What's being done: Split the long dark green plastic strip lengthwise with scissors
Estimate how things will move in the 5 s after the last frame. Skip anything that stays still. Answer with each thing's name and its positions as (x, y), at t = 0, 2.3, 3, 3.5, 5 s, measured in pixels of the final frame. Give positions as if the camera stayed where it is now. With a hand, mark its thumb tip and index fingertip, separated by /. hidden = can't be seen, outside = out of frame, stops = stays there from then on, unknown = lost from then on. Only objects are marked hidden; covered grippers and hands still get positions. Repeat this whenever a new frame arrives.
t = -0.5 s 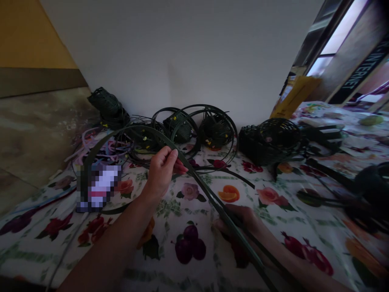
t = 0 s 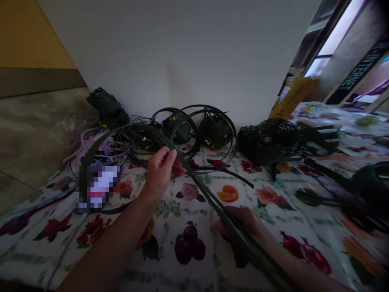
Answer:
long dark green plastic strip: (169, 144) (171, 146) (170, 146) (169, 146) (176, 150)
left hand: (180, 150)/(175, 161) (182, 151)/(178, 161) (181, 152)/(174, 163) (181, 152)/(175, 163) (189, 157)/(182, 167)

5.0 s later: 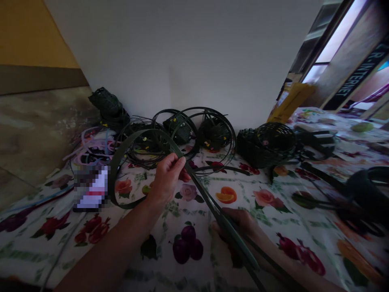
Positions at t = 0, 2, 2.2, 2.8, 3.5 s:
long dark green plastic strip: (177, 151) (177, 151) (177, 152) (170, 147) (173, 149)
left hand: (189, 158)/(182, 167) (189, 159)/(182, 168) (189, 159)/(183, 167) (180, 151)/(174, 161) (185, 155)/(180, 163)
right hand: (212, 222)/(228, 234) (212, 221)/(224, 231) (212, 222)/(225, 231) (214, 220)/(223, 228) (218, 218)/(228, 226)

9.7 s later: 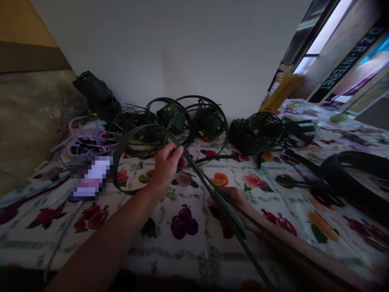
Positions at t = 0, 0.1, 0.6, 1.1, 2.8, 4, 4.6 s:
long dark green plastic strip: (175, 141) (175, 141) (176, 141) (168, 137) (173, 140) (191, 124) (204, 126)
scissors: (216, 198) (216, 198) (218, 195) (216, 197) (216, 197) (227, 184) (230, 180)
left hand: (185, 147)/(182, 157) (185, 147)/(182, 156) (185, 145)/(181, 155) (178, 140)/(174, 148) (183, 145)/(179, 152) (189, 148)/(188, 151) (219, 165)/(214, 168)
right hand: (209, 201)/(218, 207) (209, 201)/(219, 208) (210, 199)/(220, 207) (209, 201)/(218, 207) (207, 202)/(215, 208) (219, 185)/(219, 192) (224, 180)/(228, 186)

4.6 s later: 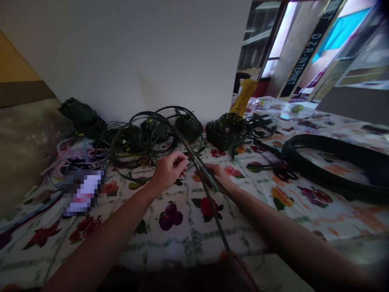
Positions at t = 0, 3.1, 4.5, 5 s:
long dark green plastic strip: (175, 131) hidden (125, 92) (163, 116)
scissors: (202, 172) hidden (205, 183) (205, 177)
left hand: (189, 161)/(186, 164) (160, 154)/(153, 139) (75, 62)/(63, 41) (166, 137)/(165, 133)

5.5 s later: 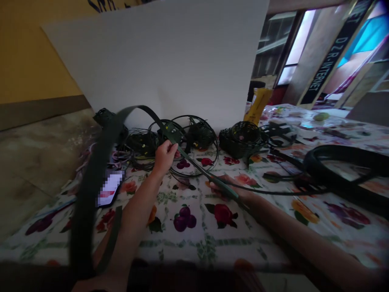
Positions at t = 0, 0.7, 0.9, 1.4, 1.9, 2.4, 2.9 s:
long dark green plastic strip: (171, 138) (167, 146) (170, 148) (170, 147) (170, 147) (169, 147) (173, 149)
scissors: (216, 185) (212, 187) (211, 188) (210, 191) stops
left hand: (179, 145)/(176, 149) (177, 150)/(175, 153) (179, 152)/(177, 155) (178, 151)/(176, 156) (178, 152)/(175, 156) (178, 152)/(175, 157) (181, 153)/(178, 158)

